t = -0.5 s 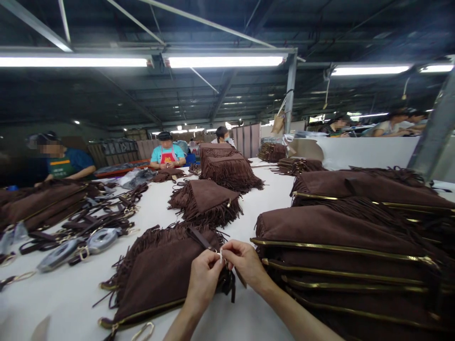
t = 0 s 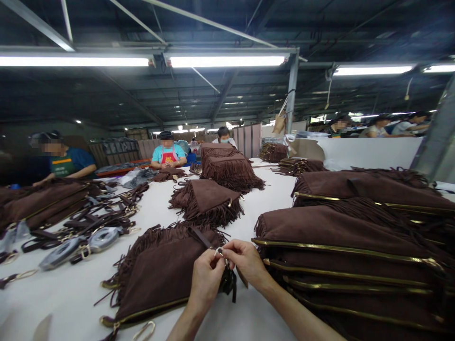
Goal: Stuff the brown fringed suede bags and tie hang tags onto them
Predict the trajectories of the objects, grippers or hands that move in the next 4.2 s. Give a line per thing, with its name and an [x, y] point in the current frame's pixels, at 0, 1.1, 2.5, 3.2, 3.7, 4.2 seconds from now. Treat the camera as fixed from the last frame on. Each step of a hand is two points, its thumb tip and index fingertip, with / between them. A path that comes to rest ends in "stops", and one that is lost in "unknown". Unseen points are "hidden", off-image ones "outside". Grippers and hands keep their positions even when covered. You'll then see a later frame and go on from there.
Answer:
brown fringed suede bag: [165, 275] [165, 274] [167, 273] [172, 276] [171, 278] [158, 287]
kraft paper hang tag: [242, 277] [242, 290] [256, 304] [250, 299] hidden hidden
left hand: [224, 257]/[227, 266] [214, 260]/[211, 261] [200, 254]/[198, 248] [202, 276]/[213, 261] [202, 279]/[213, 259] outside
right hand: [222, 250]/[220, 254] [234, 275]/[232, 261] [233, 267]/[231, 273] [256, 306]/[243, 288] [155, 296]/[155, 284] outside

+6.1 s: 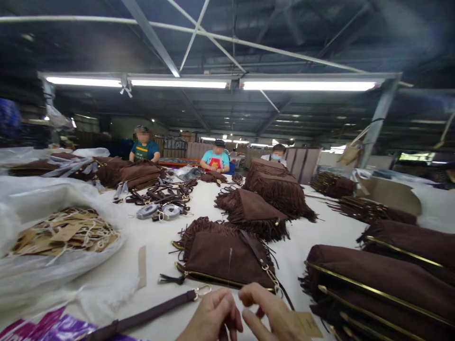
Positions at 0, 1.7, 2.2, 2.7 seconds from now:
brown fringed suede bag: [224, 256] [226, 248] stops
left hand: [237, 291]/[235, 315] [252, 258]/[261, 257] unknown
right hand: [245, 305]/[238, 293] [265, 252]/[267, 263] [266, 258]/[269, 266] [267, 263]/[266, 268]

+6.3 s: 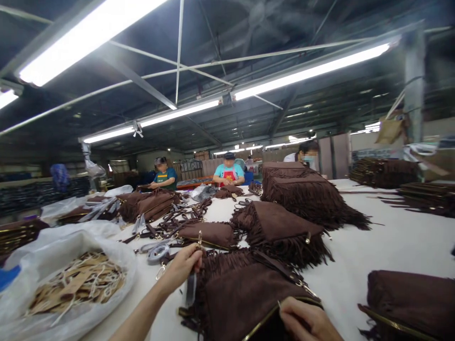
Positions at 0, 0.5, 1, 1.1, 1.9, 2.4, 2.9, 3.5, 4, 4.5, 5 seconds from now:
brown fringed suede bag: hidden [241, 299] [236, 300] [236, 300] [236, 300] [236, 300] [236, 300] [236, 300] [236, 300] [240, 301] [236, 323]
coiled strap in plastic wrap: [191, 284] [236, 309] [235, 309] [235, 311] [237, 311] [234, 311] [234, 311] [234, 312] [235, 314] [256, 320] [242, 282]
left hand: [202, 254]/[205, 262] [272, 294]/[281, 286] [280, 299]/[291, 301] [278, 294]/[288, 303] [299, 302]/[296, 317] [287, 291]/[285, 302] [280, 296]/[279, 289] [281, 300]/[280, 296] [279, 307]/[282, 311] [265, 315]/[265, 302] [233, 299]/[240, 300]

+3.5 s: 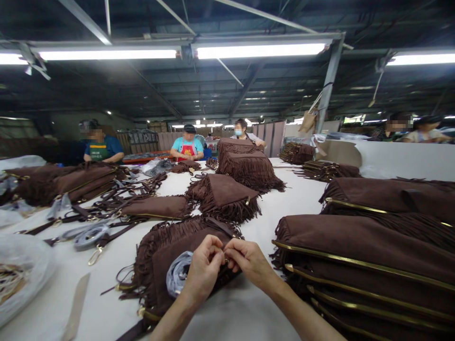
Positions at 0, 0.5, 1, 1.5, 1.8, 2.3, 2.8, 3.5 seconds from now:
brown fringed suede bag: [181, 263] [181, 263] [186, 264] [179, 285] [161, 282] [186, 262] [187, 266] [178, 272]
coiled strap in plastic wrap: [180, 274] [181, 275] [200, 274] [189, 247] [230, 260] [220, 322] outside outside
left hand: [222, 253]/[222, 250] [221, 258]/[222, 260] [208, 267]/[209, 258] [178, 264]/[186, 263] [218, 280]/[226, 261] [179, 258]/[181, 266] [161, 240]/[162, 250] [163, 258]/[160, 268]
right hand: [227, 250]/[225, 260] [228, 257]/[230, 270] [228, 249]/[221, 249] [232, 250]/[229, 236] [238, 265]/[228, 234] [221, 304]/[208, 280] [199, 337]/[188, 315] [187, 339]/[175, 325]

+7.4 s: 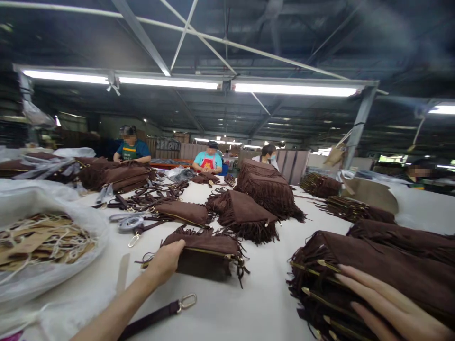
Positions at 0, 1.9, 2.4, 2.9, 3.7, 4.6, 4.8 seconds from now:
brown fringed suede bag: [384, 270] hidden hidden hidden [420, 291] stops
brown fringed suede bag: [203, 252] hidden [224, 262] stops
kraft paper hang tag: hidden hidden hidden [37, 238] [194, 219] outside outside
left hand: [175, 252]/[182, 256] [100, 298]/[113, 286] [78, 296]/[90, 280] [57, 302]/[75, 287] [171, 259]/[179, 270] [214, 308]/[211, 317] [222, 280]/[223, 285]

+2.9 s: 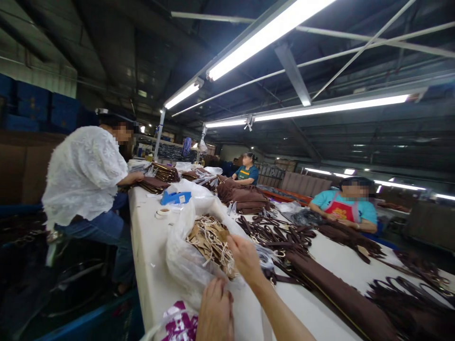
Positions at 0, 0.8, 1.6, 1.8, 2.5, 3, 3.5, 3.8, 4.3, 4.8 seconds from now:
kraft paper hang tag: [223, 236] outside hidden hidden hidden hidden hidden hidden hidden hidden
left hand: [223, 305]/[233, 300] outside unknown
right hand: [231, 238]/[226, 246] outside unknown

